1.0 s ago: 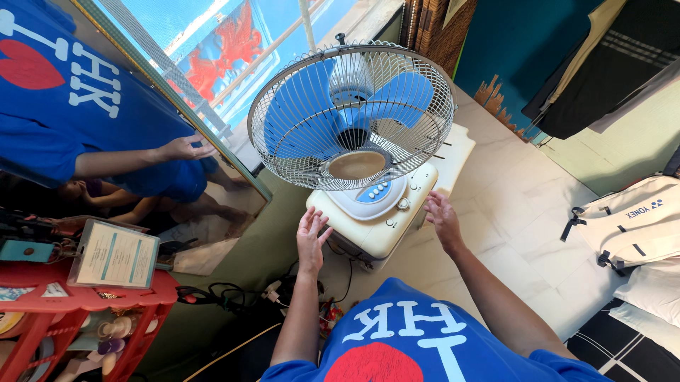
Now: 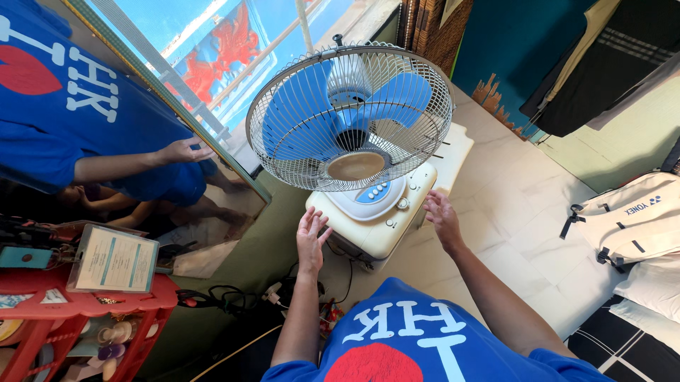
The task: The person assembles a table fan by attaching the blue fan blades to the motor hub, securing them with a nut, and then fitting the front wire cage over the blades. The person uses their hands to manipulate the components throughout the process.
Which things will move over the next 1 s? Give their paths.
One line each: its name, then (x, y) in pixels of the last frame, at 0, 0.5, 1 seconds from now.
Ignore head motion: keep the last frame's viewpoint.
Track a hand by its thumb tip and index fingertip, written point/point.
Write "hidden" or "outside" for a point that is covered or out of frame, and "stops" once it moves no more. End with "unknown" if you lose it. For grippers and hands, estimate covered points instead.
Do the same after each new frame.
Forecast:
left hand: (315, 217)/(313, 208) (315, 217)/(314, 208) (314, 215)/(322, 225)
right hand: (432, 201)/(429, 192) (430, 201)/(428, 192) (426, 210)/(423, 211)

